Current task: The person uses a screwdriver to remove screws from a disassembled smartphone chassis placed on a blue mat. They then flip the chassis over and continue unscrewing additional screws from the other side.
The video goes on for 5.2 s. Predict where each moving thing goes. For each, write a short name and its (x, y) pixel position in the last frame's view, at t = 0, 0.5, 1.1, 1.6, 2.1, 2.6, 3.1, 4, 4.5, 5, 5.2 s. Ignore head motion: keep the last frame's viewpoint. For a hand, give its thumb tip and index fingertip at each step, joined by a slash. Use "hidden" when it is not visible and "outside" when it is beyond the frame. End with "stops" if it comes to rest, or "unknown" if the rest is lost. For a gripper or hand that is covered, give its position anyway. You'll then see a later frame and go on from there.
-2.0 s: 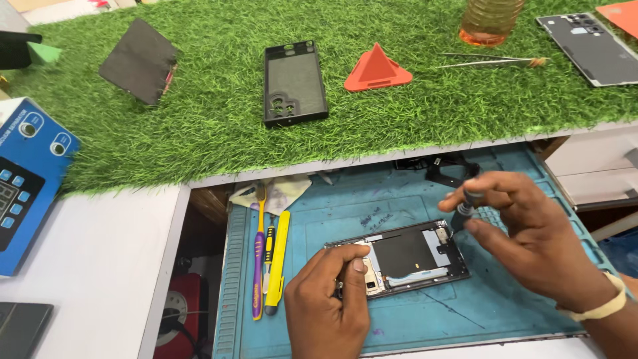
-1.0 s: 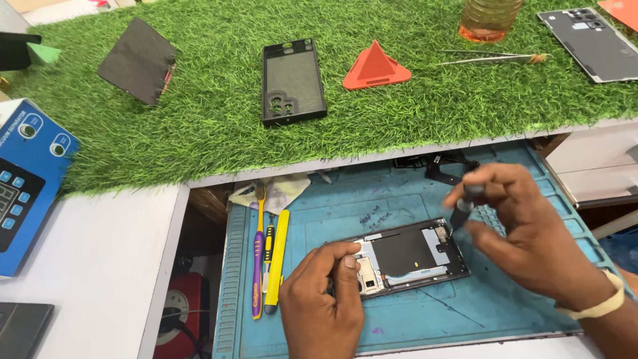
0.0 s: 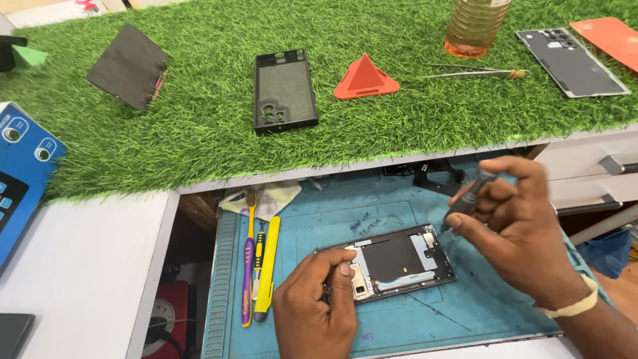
grey precision screwdriver: (463, 202) (446, 225) (446, 240) (452, 223) (443, 233) (450, 224) (443, 233) (448, 237) (451, 225) (476, 223) (490, 247)
left hand: (344, 264)/(348, 255) (345, 265)/(349, 257) (348, 268)/(352, 257) (349, 271)/(353, 260) (350, 269)/(352, 261) (352, 269)/(356, 260) (350, 272)/(354, 263) (333, 265)/(339, 255) (330, 265)/(336, 254) (335, 266)/(341, 257) (337, 267)/(343, 257)
right hand: (452, 222)/(481, 168) (441, 245)/(462, 192) (452, 253)/(464, 214) (440, 239)/(457, 193) (441, 251)/(447, 205) (440, 244)/(459, 192) (440, 252)/(452, 203) (453, 250)/(459, 209) (441, 244)/(464, 195) (461, 246)/(498, 195) (482, 265)/(525, 216)

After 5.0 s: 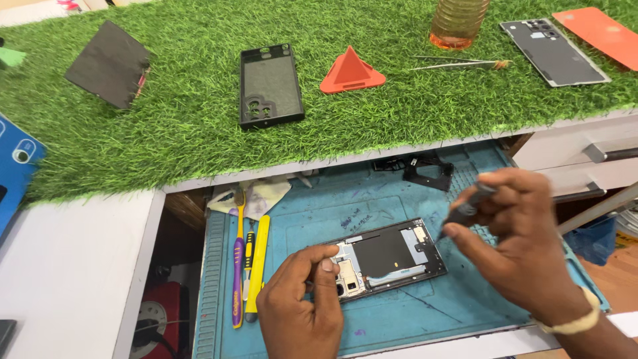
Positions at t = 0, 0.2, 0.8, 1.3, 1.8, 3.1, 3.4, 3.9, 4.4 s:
grey precision screwdriver: (463, 211) (478, 235) (471, 242) (470, 240) (460, 253) (464, 248) (465, 243) (462, 258) (467, 245)
right hand: (449, 234)/(483, 182) (470, 252)/(510, 202) (459, 257)/(501, 215) (455, 253)/(499, 211) (460, 271)/(479, 230) (462, 266)/(484, 218) (457, 257)/(481, 214) (465, 271)/(481, 236) (468, 256)/(498, 223)

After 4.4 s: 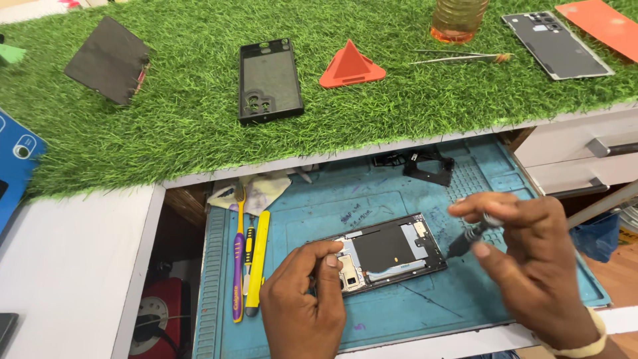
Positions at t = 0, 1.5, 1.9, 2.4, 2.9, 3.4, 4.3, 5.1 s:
grey precision screwdriver: (467, 238) (469, 232) (463, 239) (464, 234) (463, 232) (464, 237) (461, 236) (473, 219)
left hand: (331, 255)/(336, 247) (329, 249)/(336, 241) (317, 259)/(322, 249) (317, 263)/(320, 251) (316, 262)/(319, 252) (317, 261)/(321, 252) (318, 259)/(320, 247) (319, 259)/(326, 248)
right hand: (468, 250)/(498, 216) (467, 243)/(488, 197) (476, 247)/(483, 207) (462, 248)/(481, 204) (455, 246)/(476, 205) (455, 251)/(475, 207) (461, 255)/(474, 211) (466, 231)/(478, 188)

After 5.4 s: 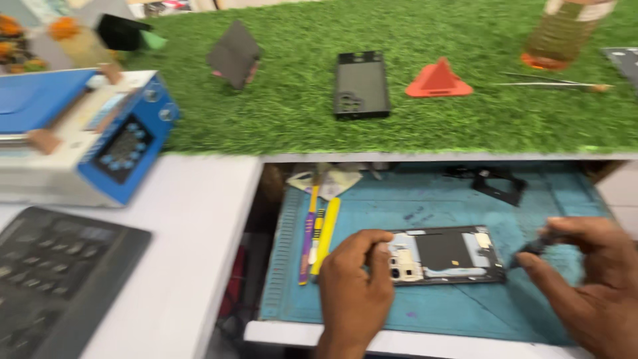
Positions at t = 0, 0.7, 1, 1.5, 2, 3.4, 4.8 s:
grey precision screwdriver: (532, 248) (523, 248) (534, 244) (520, 249) (521, 247) (520, 254) (515, 244)
right hand: (529, 262)/(556, 222) (517, 261)/(545, 219) (520, 258)/(565, 212) (511, 268)/(548, 226) (511, 265)/(551, 225) (512, 269)/(553, 232) (504, 261)/(532, 218)

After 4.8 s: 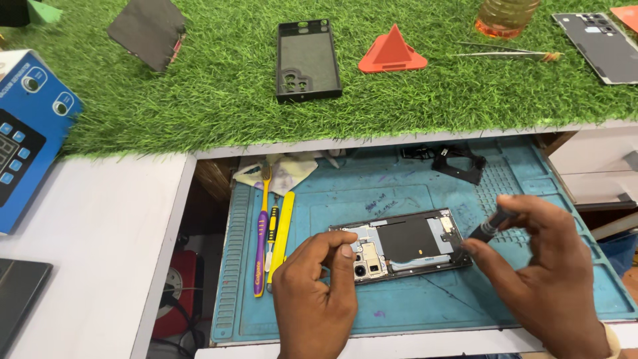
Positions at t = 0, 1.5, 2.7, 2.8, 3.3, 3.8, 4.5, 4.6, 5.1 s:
opened smartphone chassis: (400, 245) (397, 244) (411, 244) (402, 224) (383, 204) (375, 204) (376, 195) (375, 183) (365, 216)
left hand: (347, 245)/(350, 238) (359, 256)/(351, 235) (384, 242)/(430, 187) (387, 228)/(423, 160) (391, 204)/(328, 167) (387, 225)/(325, 170) (364, 191)/(318, 170) (358, 176)/(325, 159) (365, 204)/(358, 162)
right hand: (474, 250)/(502, 203) (490, 255)/(526, 211) (449, 242)/(435, 213) (440, 229)/(430, 208) (448, 233)/(437, 177) (481, 245)/(445, 173) (459, 219)/(434, 184) (461, 202)/(434, 185) (473, 210)/(460, 200)

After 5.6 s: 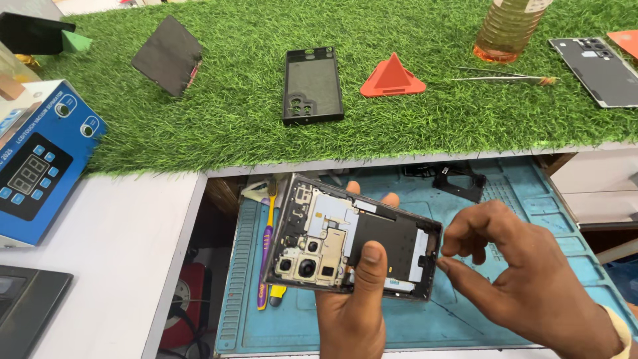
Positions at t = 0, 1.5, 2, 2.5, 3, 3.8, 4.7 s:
opened smartphone chassis: (357, 242) (323, 244) (333, 246) (350, 243) (335, 243) (290, 274) (279, 278)
left hand: (375, 245)/(343, 195) (337, 239)/(309, 204) (351, 241)/(316, 204) (378, 243)/(366, 227) (354, 240)/(329, 211) (292, 268)/(277, 242) (266, 273)/(253, 248)
right hand: (443, 267)/(455, 236) (433, 254)/(430, 242) (417, 292)/(421, 275) (418, 287)/(420, 271) (441, 264)/(427, 248) (387, 297)/(358, 220) (418, 300)/(404, 220)

